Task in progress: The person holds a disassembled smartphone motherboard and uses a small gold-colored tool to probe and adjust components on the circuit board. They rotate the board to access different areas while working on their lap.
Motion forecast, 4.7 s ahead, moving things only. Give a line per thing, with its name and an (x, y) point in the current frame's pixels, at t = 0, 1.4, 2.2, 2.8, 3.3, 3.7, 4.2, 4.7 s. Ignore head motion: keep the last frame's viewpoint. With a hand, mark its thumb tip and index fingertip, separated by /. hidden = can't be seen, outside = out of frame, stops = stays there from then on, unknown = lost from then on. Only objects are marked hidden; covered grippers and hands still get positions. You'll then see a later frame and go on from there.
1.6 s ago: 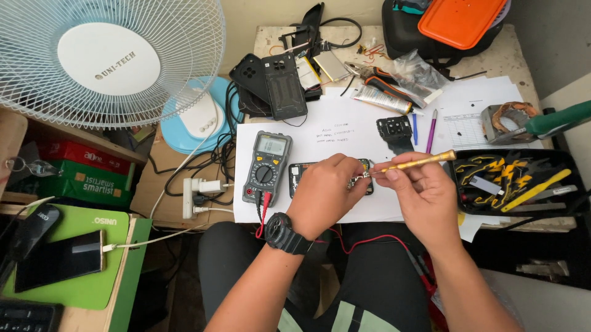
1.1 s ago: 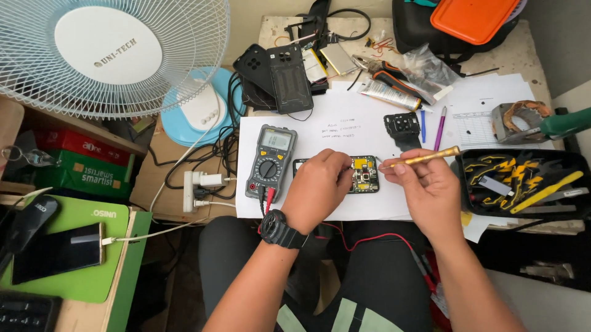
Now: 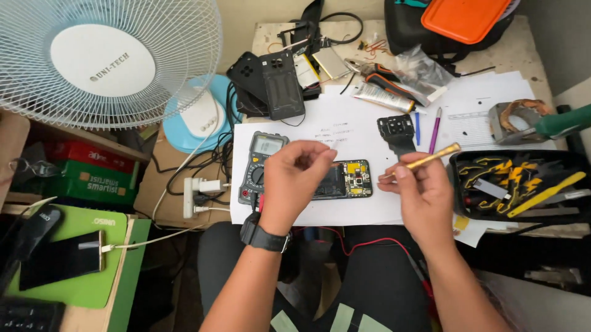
metal tweezers: (325, 152) (325, 167) (340, 175) (338, 175) (335, 175) (338, 176) (338, 177) (337, 165)
left hand: (330, 154)/(325, 150) (337, 175)/(333, 171) (346, 181)/(344, 180) (345, 180)/(344, 180) (340, 179)/(343, 174) (342, 178)/(346, 173) (343, 179)/(347, 174) (343, 169)/(345, 164)
right hand: (403, 168)/(405, 158) (396, 168)/(394, 160) (395, 168)/(394, 162) (394, 168)/(393, 162) (395, 168)/(393, 162) (394, 169)/(393, 162) (394, 169)/(392, 162) (399, 166)/(397, 159)

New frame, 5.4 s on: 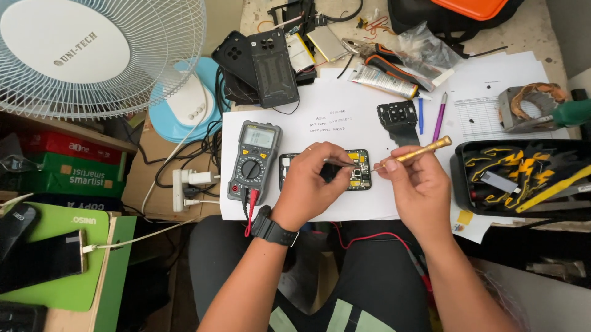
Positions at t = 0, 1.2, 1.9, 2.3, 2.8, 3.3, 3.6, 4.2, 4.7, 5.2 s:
gold precision screwdriver: (412, 155) (407, 157) (404, 158) (403, 159) (401, 159) (399, 160) (399, 161) (382, 163) (375, 157) (375, 160)
metal tweezers: (338, 161) (331, 170) (330, 172) (331, 173) (331, 173) (330, 173) (330, 173) (325, 167) (329, 162) (329, 162)
left hand: (348, 168)/(348, 162) (339, 176)/(340, 169) (340, 177)/(339, 170) (339, 179)/(339, 173) (338, 179)/(338, 173) (338, 179)/(339, 173) (338, 179)/(339, 173) (334, 172)/(332, 166) (337, 165)/(333, 159) (336, 166)/(333, 160)
right hand: (392, 161)/(393, 156) (387, 161)/(389, 157) (383, 162)/(386, 159) (383, 164)/(386, 161) (382, 164)/(385, 161) (380, 165)/(384, 160) (380, 166)/(383, 161) (371, 170)/(370, 164) stops

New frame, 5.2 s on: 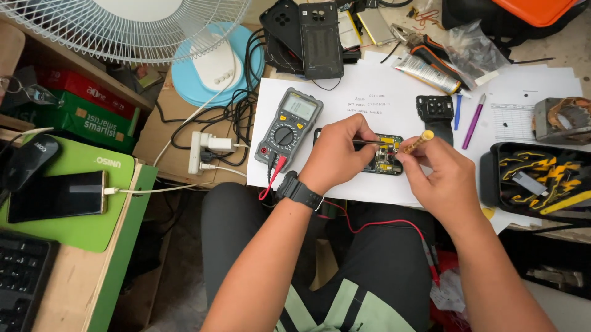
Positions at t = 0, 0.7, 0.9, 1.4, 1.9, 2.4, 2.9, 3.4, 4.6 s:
gold precision screwdriver: (413, 146) (416, 145) (418, 144) (425, 141) (423, 143) (427, 140) (430, 139) (428, 141) (475, 175)
metal tweezers: (366, 142) (367, 142) (367, 141) (366, 141) (365, 141) (367, 141) (367, 142) (366, 141) (373, 132)
left hand: (372, 147)/(370, 141) (372, 146)/(371, 141) (372, 146)/(371, 141) (373, 146)/(371, 141) (373, 145)/(371, 141) (373, 145)/(371, 141) (373, 146)/(371, 141) (374, 146)/(371, 141) (380, 136)/(378, 135)
right hand: (403, 154)/(405, 146) (414, 148)/(426, 120) (421, 141)/(431, 115) (416, 142)/(437, 115) (413, 144)/(434, 119) (413, 143)/(433, 121) (418, 143)/(434, 118) (417, 145)/(434, 120) (442, 199)/(439, 184)

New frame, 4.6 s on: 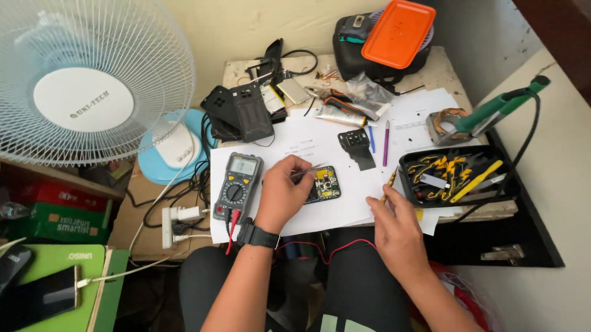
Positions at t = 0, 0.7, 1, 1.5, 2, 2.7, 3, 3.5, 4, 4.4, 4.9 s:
opened smartphone with exposed circuit board: (305, 187) (305, 187) (305, 187) (309, 185) (318, 214) (319, 232) (320, 234) (318, 237) (323, 240) (323, 255) (316, 246)
gold precision screwdriver: (389, 185) (388, 182) (373, 188) stops
metal tweezers: (305, 172) (312, 142) (305, 146) stops
left hand: (312, 173)/(310, 173) (302, 150)/(307, 137) (295, 204)/(303, 173) (300, 200)/(299, 177) (323, 245)/(303, 215) (321, 259)/(299, 232) (323, 262)/(302, 232) (327, 263)/(305, 230) (330, 266)/(308, 233) (309, 248)/(318, 246) (310, 247)/(311, 235)
right hand: (376, 212)/(369, 200) (375, 215)/(368, 204) (351, 230)/(344, 221) (345, 226)/(339, 216) (351, 219)/(356, 190) (340, 234)/(348, 208) (341, 237)/(347, 210) (343, 239)/(343, 205) (346, 241)/(345, 208) (349, 240)/(346, 206) (342, 247)/(345, 214)

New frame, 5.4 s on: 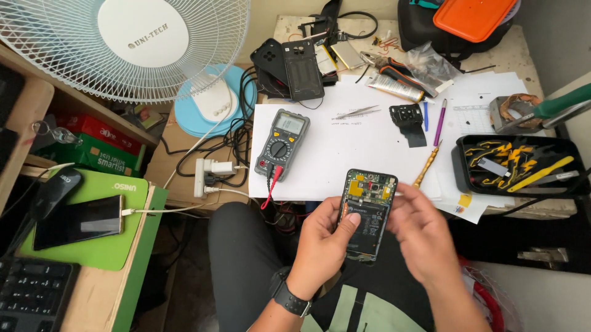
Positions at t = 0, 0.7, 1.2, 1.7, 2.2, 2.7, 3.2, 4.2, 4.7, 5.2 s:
opened smartphone with exposed circuit board: (366, 216) (377, 224) (373, 220) (369, 216) (375, 214) (365, 217) (373, 223) (362, 217) (375, 220) (380, 225)
left hand: (356, 215)/(360, 204) (369, 224)/(373, 212) (366, 220)/(368, 212) (364, 215)/(358, 218) (369, 212)/(364, 213) (358, 215)/(353, 216) (367, 221)/(371, 208) (363, 221)/(361, 198) (376, 227)/(372, 211) (371, 233)/(375, 217)
right hand: (395, 212)/(396, 187) (395, 194)/(397, 182) (423, 191)/(423, 176) (448, 310)/(457, 278) unknown

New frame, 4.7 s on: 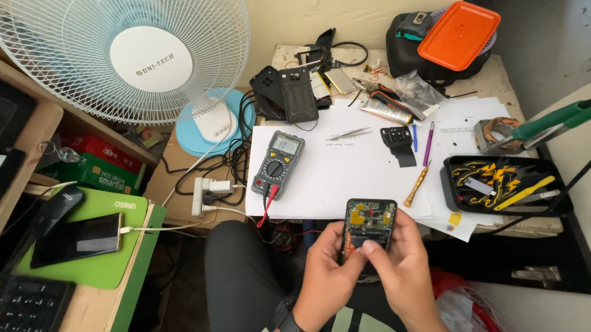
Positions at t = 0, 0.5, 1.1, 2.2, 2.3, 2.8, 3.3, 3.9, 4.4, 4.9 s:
opened smartphone with exposed circuit board: (368, 240) (372, 245) (364, 249) (352, 245) (353, 248) (358, 252) stops
left hand: (368, 247)/(364, 230) (363, 252)/(367, 237) (350, 238)/(352, 249) (342, 233)/(351, 224) (345, 234)/(353, 223) (352, 243)/(357, 229) (352, 244)/(359, 230) (349, 243)/(357, 228) (354, 246)/(349, 243) (354, 245)/(342, 248)
right hand: (371, 241)/(384, 208) (376, 236)/(383, 215) (366, 238)/(369, 217) (379, 233)/(377, 207) (375, 233)/(377, 208) (369, 237)/(379, 212) (368, 237)/(376, 214) (370, 241)/(378, 216) (364, 246)/(362, 233) (363, 245)/(360, 236)

